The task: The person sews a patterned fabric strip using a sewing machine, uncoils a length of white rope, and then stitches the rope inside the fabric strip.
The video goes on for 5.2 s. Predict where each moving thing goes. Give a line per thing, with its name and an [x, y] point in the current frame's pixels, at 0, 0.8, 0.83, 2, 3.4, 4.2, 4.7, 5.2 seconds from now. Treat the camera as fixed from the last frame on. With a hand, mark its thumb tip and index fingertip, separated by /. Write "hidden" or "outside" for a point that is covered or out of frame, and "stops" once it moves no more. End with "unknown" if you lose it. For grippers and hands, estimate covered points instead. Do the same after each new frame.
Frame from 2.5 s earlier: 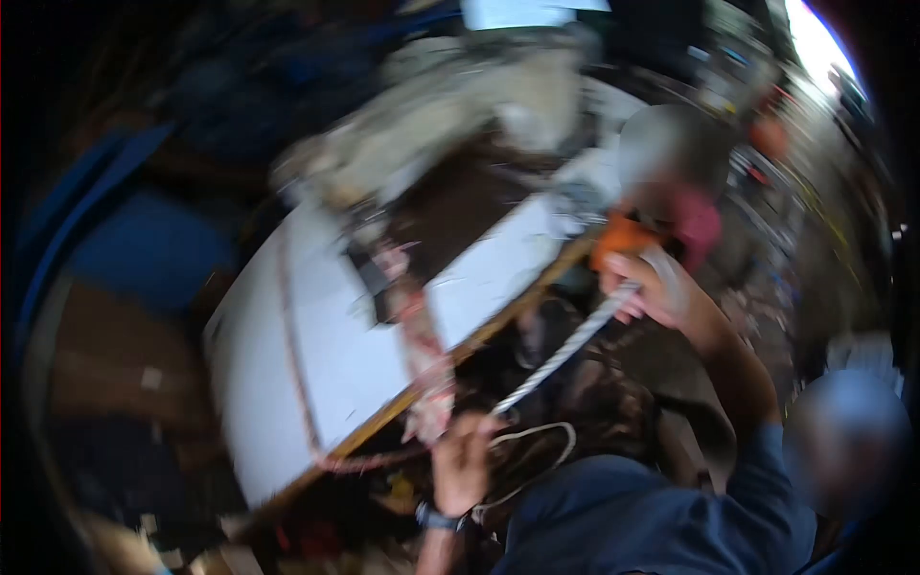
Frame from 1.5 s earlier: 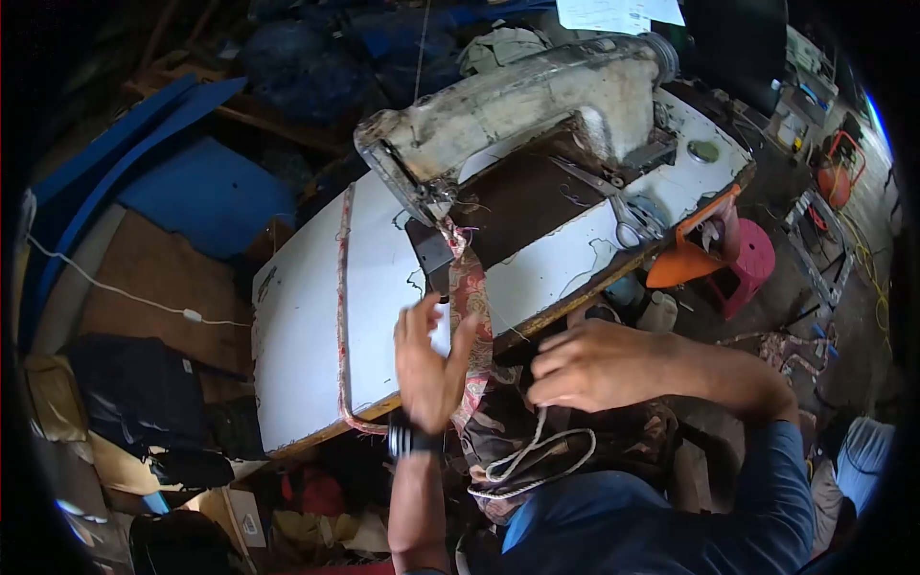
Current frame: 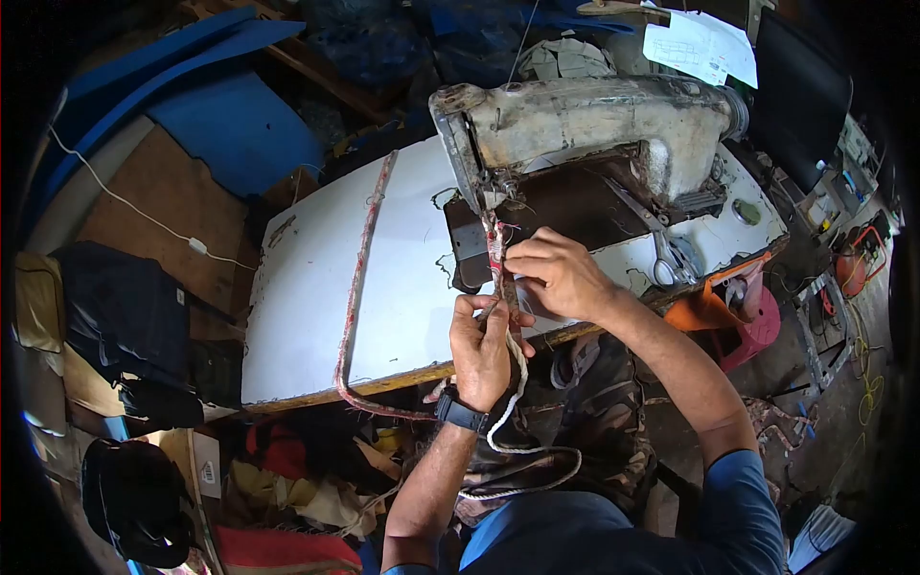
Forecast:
red patterned fabric strip: [497, 270] [502, 264] [503, 264] [523, 289] [497, 317] [500, 371] [532, 369] [540, 333]
white rope: [517, 385] [528, 376] [530, 376] [512, 370] [522, 351] [533, 435] [554, 454] [578, 467]
left hand: [500, 301]/[495, 304] [517, 306]/[517, 310] [518, 306]/[517, 309] [474, 214]/[475, 195] [457, 176]/[444, 167] [507, 436]/[521, 414] [547, 463]/[548, 451] [575, 452]/[571, 441]
right hand: [527, 280]/[514, 270] [522, 291]/[512, 278] [524, 295]/[515, 280] [544, 312]/[523, 300] [521, 268]/[507, 253] [549, 540]/[537, 531] [574, 381]/[567, 342] [556, 353]/[541, 330]

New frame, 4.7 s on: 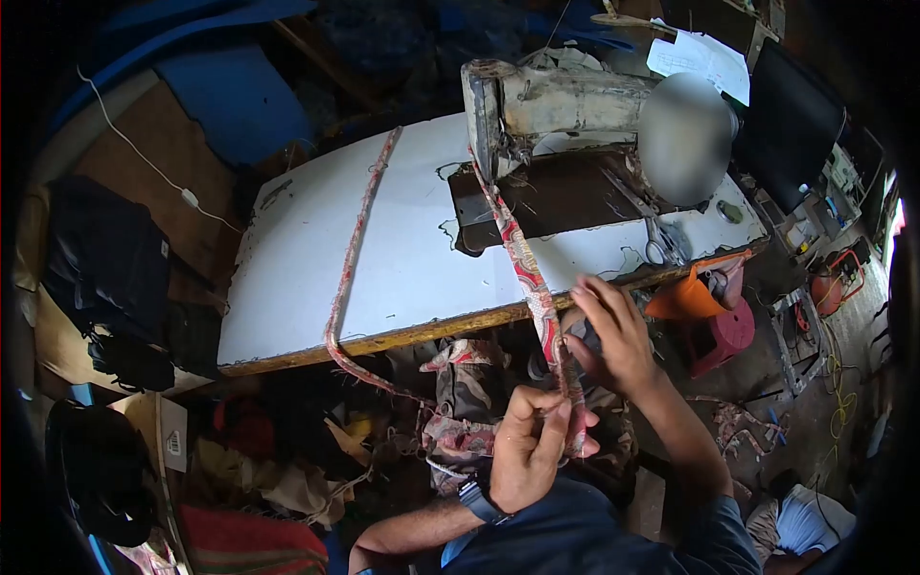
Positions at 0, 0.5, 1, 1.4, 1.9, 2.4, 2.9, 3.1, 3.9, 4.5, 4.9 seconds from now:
red patterned fabric strip: [543, 316] [548, 287] [535, 294] [557, 307] [543, 275] [520, 283] [513, 246] [517, 259] [532, 255] [528, 269] [520, 284]
white rope: [566, 402] [587, 422] [529, 376] [568, 392] [581, 391] [567, 423] [571, 410] [580, 399] [543, 357] [529, 313] [528, 311]
left hand: [560, 412]/[559, 401] [583, 404]/[579, 394] [532, 397]/[531, 387] [570, 408]/[566, 395] [525, 313]/[518, 317] [465, 179]/[461, 180] [486, 175]/[483, 170] [471, 178]/[469, 171] [471, 165]/[474, 157] [472, 144]/[462, 141] [467, 135]/[457, 134]
right hand: [579, 337]/[577, 292] [562, 309]/[550, 285] [550, 304]/[558, 279] [558, 304]/[561, 288] [562, 315]/[549, 297] [556, 328]/[548, 305] [539, 318]/[541, 309] [559, 318]/[560, 312] [547, 275]/[539, 262] [530, 237]/[513, 225] [520, 230]/[505, 215]

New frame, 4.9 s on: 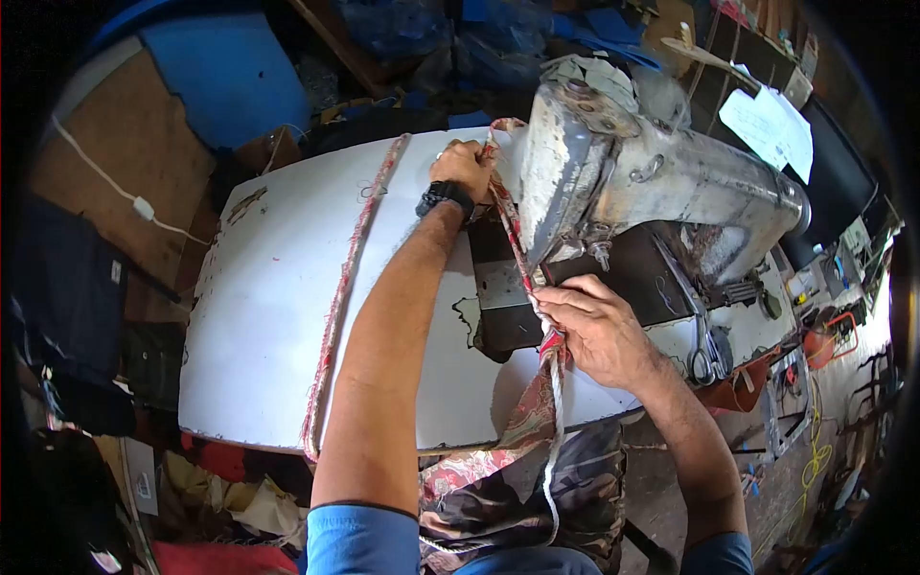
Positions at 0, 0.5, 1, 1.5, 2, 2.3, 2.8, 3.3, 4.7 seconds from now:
red patterned fabric strip: [543, 381] [534, 403] [549, 438] [543, 456] [569, 459] [564, 444] [567, 438] [582, 434] [569, 373]
white rope: [556, 438] [552, 460] [611, 517] [534, 531] [566, 533] hidden hidden hidden [514, 539]
left hand: [495, 162]/[481, 157] [484, 364]/[469, 338] [546, 490]/[538, 485] [524, 530]/[533, 530] [561, 553]/[558, 544] [564, 541]/[564, 536] [563, 529]/[562, 524] [594, 549]/[589, 545] [506, 224]/[512, 197]
right hand: [562, 331]/[546, 309] [602, 446]/[602, 438] [613, 558]/[583, 559] outside unknown

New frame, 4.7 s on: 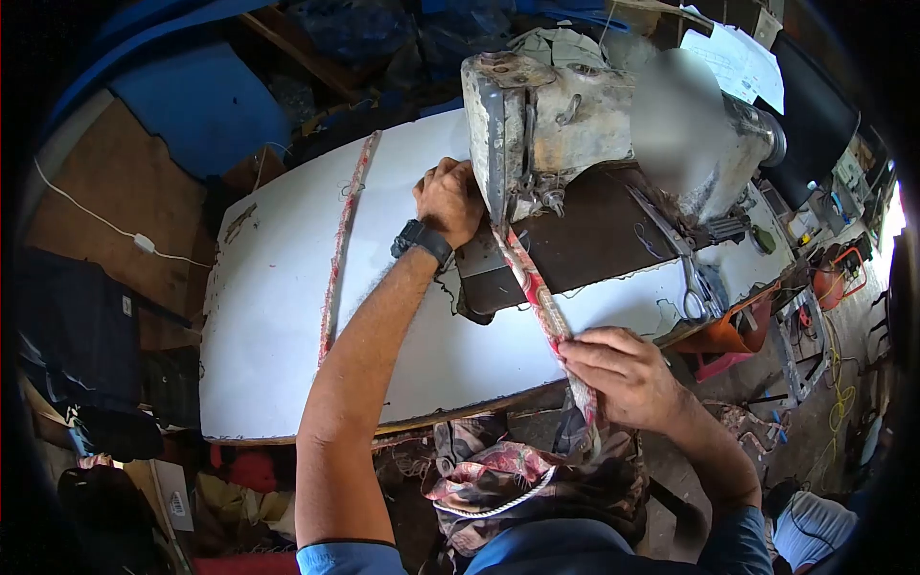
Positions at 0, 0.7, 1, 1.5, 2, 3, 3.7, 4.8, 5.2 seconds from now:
red patterned fabric strip: [555, 328] [549, 321] [535, 334] [525, 381] [527, 374] [560, 372] [552, 341] [545, 328] [523, 323]
white rope: [517, 499] [544, 414] [543, 404] [533, 451] [579, 440] [582, 461] [547, 488] [548, 385] [534, 386]
left hand: [477, 197]/[479, 171] [465, 151]/[460, 138] [459, 141]/[453, 129] [451, 318]/[447, 303] [532, 428]/[537, 424] [579, 459]/[580, 452] [488, 207]/[489, 189] [467, 156]/[460, 145] [452, 152]/[450, 140]
right hand: [584, 382]/[569, 362] [550, 302]/[528, 284] [542, 290]/[522, 263] [580, 405]/[584, 400] [578, 458]/[558, 461] [577, 413]/[564, 393] [592, 413]/[578, 398] [559, 315]/[539, 295] [544, 301]/[531, 279]

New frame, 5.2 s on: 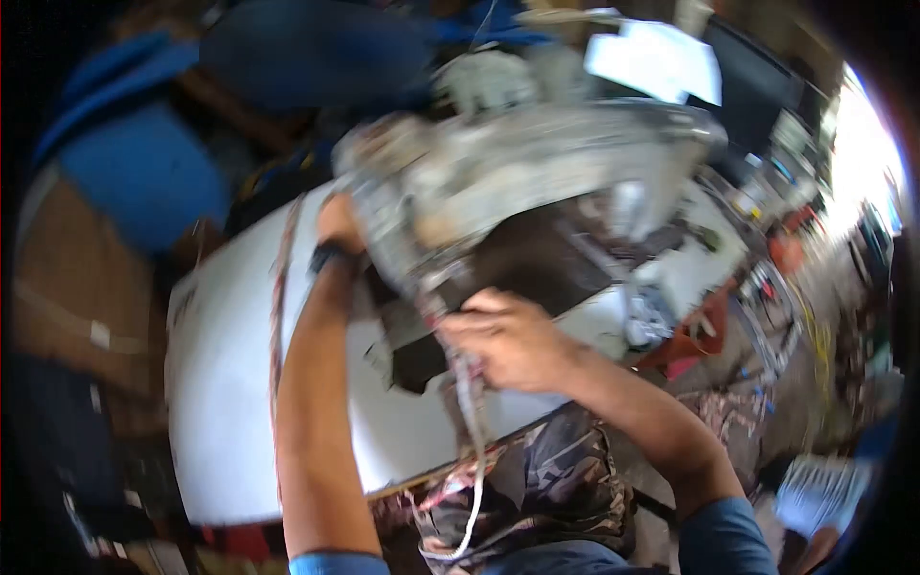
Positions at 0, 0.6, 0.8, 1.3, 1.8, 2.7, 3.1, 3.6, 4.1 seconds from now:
red patterned fabric strip: [460, 381] [489, 463] [489, 463] [489, 463] [472, 438] [472, 443] stops
white rope: [477, 446] [470, 497] [474, 521] [541, 446] [550, 441] [536, 424] stops
left hand: [372, 210]/[369, 198] [358, 422]/[341, 390] [378, 455]/[366, 429] [428, 441]/[415, 425] [452, 373]/[454, 371] stops
right hand: [476, 359]/[457, 341] [459, 514]/[465, 483] [468, 523]/[451, 535] [562, 471]/[555, 482] [563, 396]/[560, 380] [478, 361]/[468, 351] [478, 361]/[467, 350] [473, 356]/[470, 348] [480, 365]/[474, 356]

